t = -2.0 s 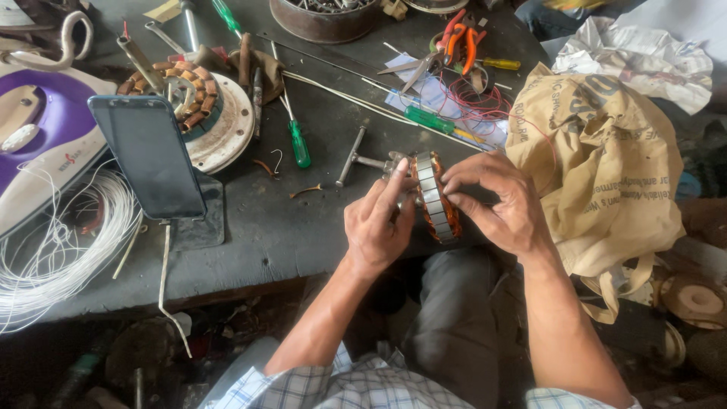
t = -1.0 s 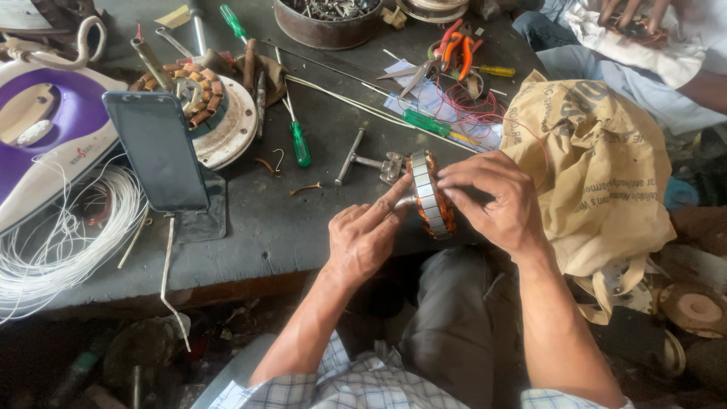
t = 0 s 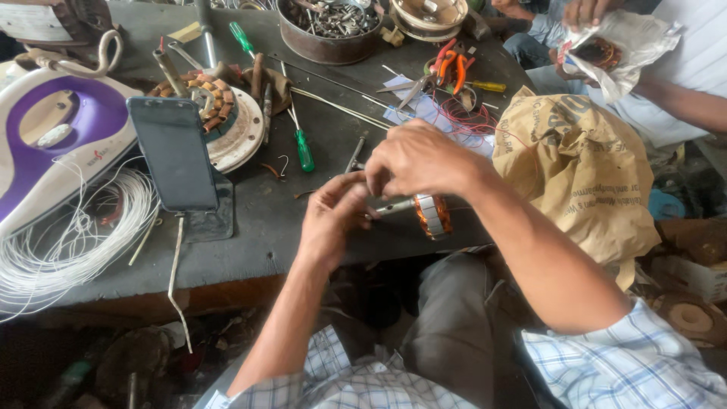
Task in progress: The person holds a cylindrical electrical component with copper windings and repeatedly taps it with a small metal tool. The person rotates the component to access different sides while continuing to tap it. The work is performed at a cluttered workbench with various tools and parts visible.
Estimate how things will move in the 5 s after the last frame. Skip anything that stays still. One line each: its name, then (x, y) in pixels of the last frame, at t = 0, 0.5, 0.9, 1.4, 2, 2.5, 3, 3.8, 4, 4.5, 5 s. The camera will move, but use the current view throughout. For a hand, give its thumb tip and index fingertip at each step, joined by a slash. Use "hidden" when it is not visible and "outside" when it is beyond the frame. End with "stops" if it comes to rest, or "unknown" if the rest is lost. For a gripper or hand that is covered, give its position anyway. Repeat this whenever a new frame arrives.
thin metal wire: (370, 194) (370, 194) (378, 176) (431, 184) (432, 191) (401, 186) (374, 182) (425, 164) (429, 183) (430, 176) (433, 194)
left hand: (364, 188)/(370, 176) (400, 196)/(386, 172) (400, 194)/(383, 167) (407, 193)/(389, 165) (337, 174)/(376, 172) (303, 171)/(342, 159) (392, 186)/(368, 159) (408, 193)/(385, 155) (410, 192)/(387, 155) (362, 170)/(388, 160) (357, 169)/(382, 174)
right hand: (391, 196)/(380, 190) (376, 194)/(374, 182) (384, 175)/(383, 165) (440, 180)/(447, 171) (438, 196)/(438, 185) (387, 200)/(382, 192) (384, 181)/(377, 172) (431, 164)/(430, 157) (439, 183)/(441, 176) (438, 175)/(443, 167) (440, 197)/(444, 188)

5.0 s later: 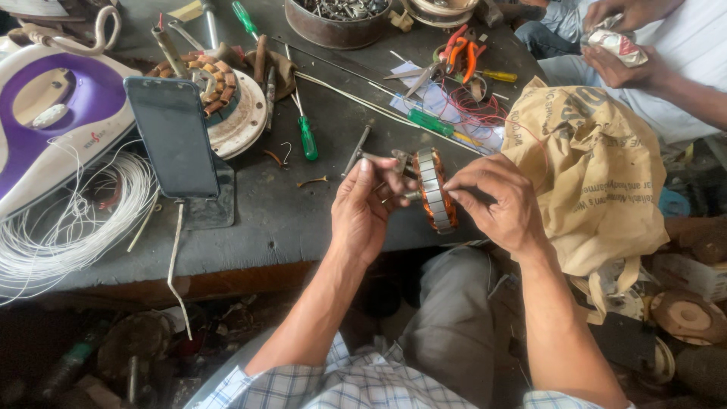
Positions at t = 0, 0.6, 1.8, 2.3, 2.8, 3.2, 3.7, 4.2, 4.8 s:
steel stator with orange copper windings: (435, 190) (437, 213) (426, 193) (433, 193) (435, 204) (435, 204) (429, 199) (430, 193) (435, 191)
thin metal wire: (443, 189) hidden (434, 169) (443, 189) (423, 180) (408, 173) (390, 165) (434, 162) (446, 175)
left hand: (364, 160)/(391, 166) (350, 162)/(372, 167) (413, 183)/(387, 151) (359, 163)/(401, 163) (342, 164)/(376, 169) (338, 170)/(353, 152) (416, 182)/(387, 146) (418, 183)/(389, 149) (351, 157)/(396, 145)
right hand: (450, 192)/(454, 183) (407, 189)/(405, 172) (441, 174)/(443, 165) (450, 192)/(453, 185) (427, 177)/(425, 165) (391, 191)/(386, 186) (396, 167)/(391, 158) (442, 165)/(446, 157) (453, 181)/(455, 167)

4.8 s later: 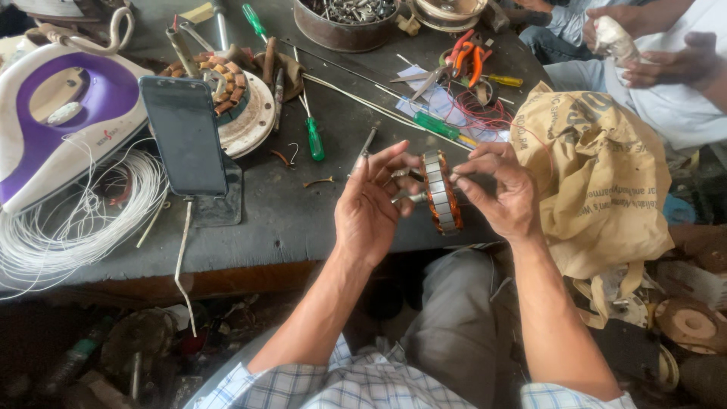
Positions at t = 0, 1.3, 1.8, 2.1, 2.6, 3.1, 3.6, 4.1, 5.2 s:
thin metal wire: (451, 177) (352, 168) (407, 160) (443, 162) (449, 185) (415, 181) (384, 178) (410, 150) hidden
left hand: (358, 158)/(402, 146) (316, 163)/(366, 151) (419, 185)/(398, 151) (420, 184)/(398, 151) (365, 165)/(400, 152) (338, 163)/(369, 166) (364, 175)/(362, 155) (420, 187)/(392, 153) (351, 170)/(382, 171)
right hand: (458, 183)/(460, 169) (401, 185)/(398, 179) (412, 162)/(411, 154) (454, 165)/(459, 154) (454, 191)/(458, 184) (441, 169)/(440, 159) (395, 181)/(387, 173) (418, 150)/(409, 146) (455, 180)/(457, 170)

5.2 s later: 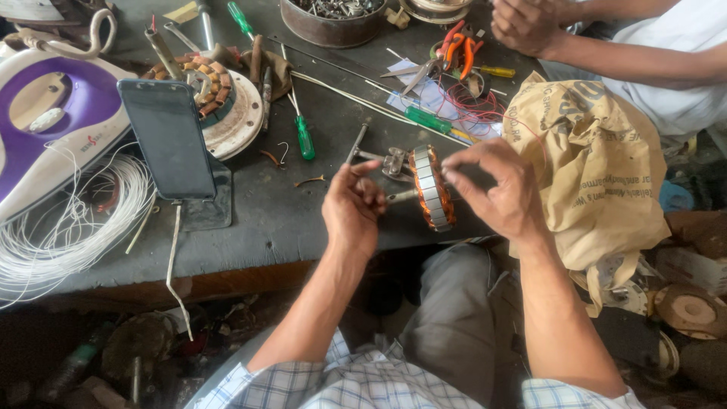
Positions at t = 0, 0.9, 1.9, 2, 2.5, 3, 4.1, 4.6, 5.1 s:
thin metal wire: hidden (382, 166) (429, 153) (427, 152) (429, 153) (438, 155) (447, 170) (443, 180) (441, 180)
left hand: (343, 166)/(375, 166) (396, 179)/(379, 153) (415, 183)/(374, 122) (414, 182)/(379, 118) (416, 184)/(389, 123) (412, 189)/(406, 149) (413, 227)/(419, 186) (424, 220)/(394, 169) (410, 208)/(382, 150)
right hand: (447, 174)/(450, 163) (394, 166)/(389, 155) (439, 151)/(441, 143) (439, 151)/(441, 143) (439, 153)/(439, 143) (447, 156)/(451, 148) (456, 174)/(459, 163) (454, 184)/(451, 175) (450, 186)/(450, 176)

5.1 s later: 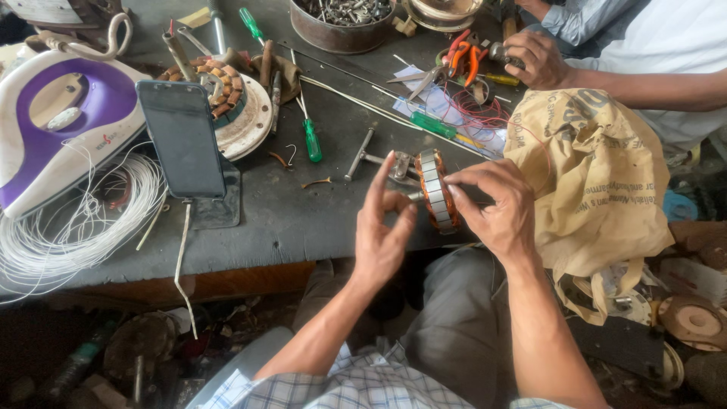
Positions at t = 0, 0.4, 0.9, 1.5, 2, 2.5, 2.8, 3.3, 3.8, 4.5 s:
steel stator with orange copper windings: (436, 191) (435, 191) (432, 209) (426, 198) (425, 193) stops
thin metal wire: (444, 182) (444, 187) (393, 180) (378, 170) (424, 158) (440, 164) (446, 182) stops
left hand: (413, 209)/(386, 152) (388, 196)/(370, 149) (369, 173)/(350, 141) (399, 186)/(366, 152) (412, 184)/(384, 149) (409, 178)/(395, 150) (388, 166)/(382, 138) (421, 200)/(403, 147) (417, 187)/(406, 136) (383, 195)/(386, 143)
right hand: (453, 188)/(452, 178) (452, 189)/(456, 184) (412, 185)/(409, 170) (387, 171)/(381, 160) (431, 162)/(427, 154) (448, 166)/(451, 157) (451, 184)/(454, 174) (448, 185)/(452, 177) (445, 177)/(449, 170) (448, 188)/(450, 177)

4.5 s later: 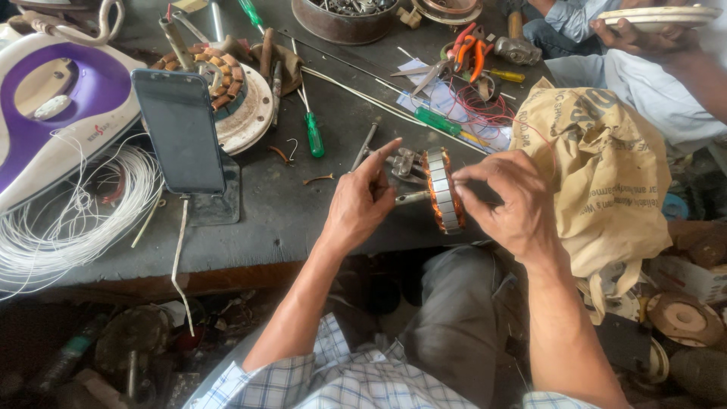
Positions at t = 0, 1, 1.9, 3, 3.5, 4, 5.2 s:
thin metal wire: (452, 178) (399, 173) (449, 170) (453, 192) (451, 180) hidden (435, 156)
left hand: (391, 192)/(395, 138) (417, 186)/(391, 136) (418, 187)/(395, 134) (427, 207)/(422, 157) (417, 201)/(413, 151) (402, 196)/(397, 144) (428, 180)/(398, 139)
right hand: (460, 186)/(463, 175) (409, 172)/(402, 165) (457, 176)/(453, 161) (460, 195)/(460, 185) (462, 188)/(461, 173) (417, 196)/(408, 172) (444, 155)/(438, 148)

